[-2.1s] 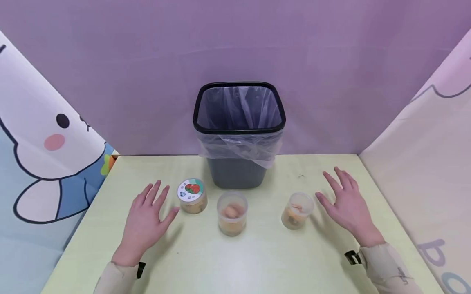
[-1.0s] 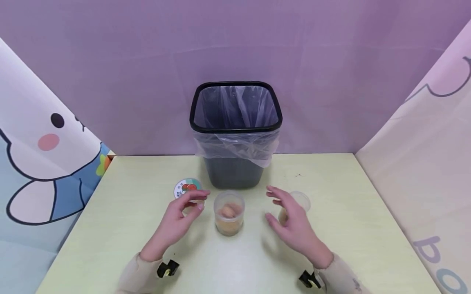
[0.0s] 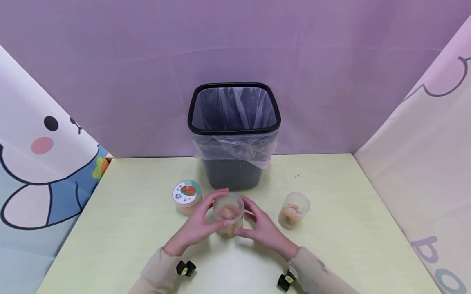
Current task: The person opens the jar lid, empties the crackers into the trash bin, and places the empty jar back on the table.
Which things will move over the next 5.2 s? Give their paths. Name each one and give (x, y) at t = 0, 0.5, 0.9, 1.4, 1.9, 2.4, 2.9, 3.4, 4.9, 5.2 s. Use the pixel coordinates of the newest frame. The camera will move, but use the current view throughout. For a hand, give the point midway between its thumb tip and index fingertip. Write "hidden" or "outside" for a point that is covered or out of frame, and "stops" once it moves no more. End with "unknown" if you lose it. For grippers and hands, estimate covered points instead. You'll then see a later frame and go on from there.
right hand: (236, 213) (229, 215) (227, 215) stops

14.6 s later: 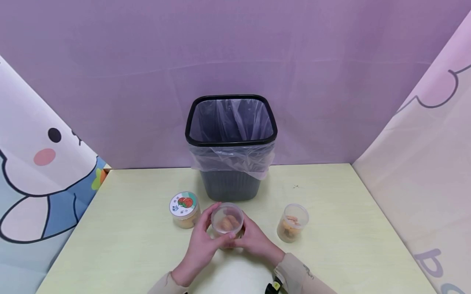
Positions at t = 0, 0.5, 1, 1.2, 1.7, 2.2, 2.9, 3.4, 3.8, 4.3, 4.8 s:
translucent round jar lid: (227, 219) (227, 219) (227, 220) (227, 219) (226, 220) (226, 219) (226, 219) (225, 216) (216, 214) (185, 209) (155, 206)
left hand: (225, 218) (223, 216) (226, 217) (226, 218) (226, 218) (226, 218) (226, 218) (225, 214) (215, 214) (185, 210) (153, 203)

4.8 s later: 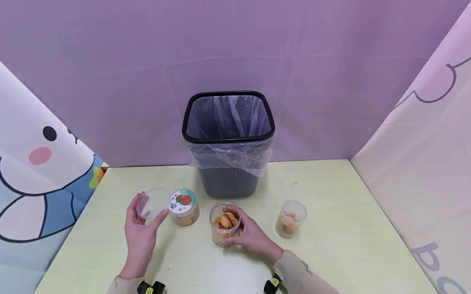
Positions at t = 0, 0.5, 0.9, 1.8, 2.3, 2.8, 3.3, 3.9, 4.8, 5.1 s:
wide clear plastic jar of crackers: (225, 224) (225, 224) (225, 225) (224, 225) (224, 224) (225, 225) (225, 225) (225, 225) (226, 223) (231, 214)
translucent round jar lid: (153, 204) (149, 211) (155, 216) (154, 218) (154, 218) (154, 218) hidden hidden hidden hidden
left hand: (151, 202) (145, 207) (153, 212) (152, 208) (156, 190) (170, 159) (185, 129) (193, 120) stops
right hand: (222, 225) (222, 224) (222, 225) (222, 225) (222, 225) (223, 226) (223, 225) (223, 226) (224, 224) (229, 215)

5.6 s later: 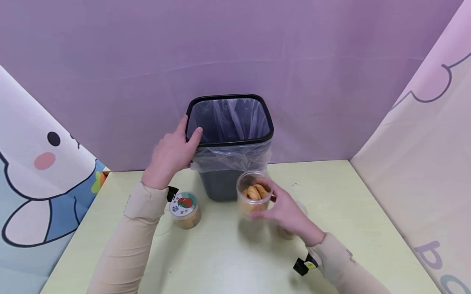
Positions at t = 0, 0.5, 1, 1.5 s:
wide clear plastic jar of crackers: (254, 196) (287, 164) (295, 132) (286, 112)
right hand: (251, 197) (285, 163) (292, 131) (282, 112)

